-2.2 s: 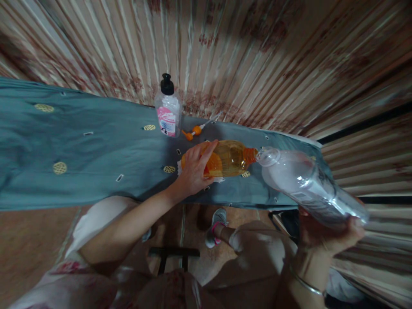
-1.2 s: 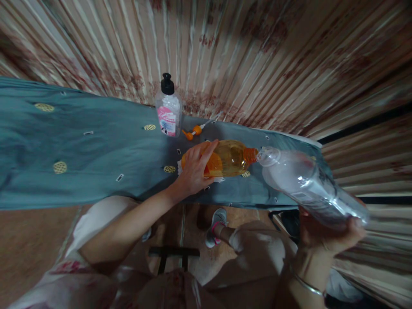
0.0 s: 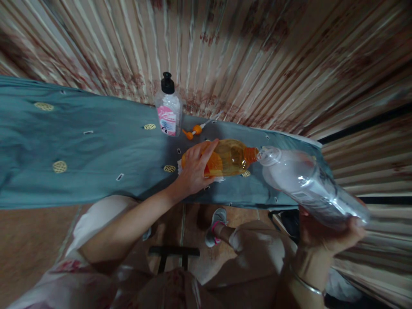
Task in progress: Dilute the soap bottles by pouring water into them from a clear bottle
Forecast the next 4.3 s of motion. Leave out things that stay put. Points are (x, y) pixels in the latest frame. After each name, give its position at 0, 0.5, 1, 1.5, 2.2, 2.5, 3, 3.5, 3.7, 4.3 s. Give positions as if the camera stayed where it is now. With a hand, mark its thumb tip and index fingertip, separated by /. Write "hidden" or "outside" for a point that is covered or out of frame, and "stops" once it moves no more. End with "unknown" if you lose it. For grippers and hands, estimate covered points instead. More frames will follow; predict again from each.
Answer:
right hand: (355, 217)/(348, 198) (354, 218)/(350, 197) (355, 219)/(349, 198) (355, 219)/(349, 198) (353, 218)/(350, 197) (352, 216)/(348, 198) (350, 216)/(344, 197) (349, 216)/(338, 198) (352, 218)/(342, 200) (353, 219)/(349, 198)

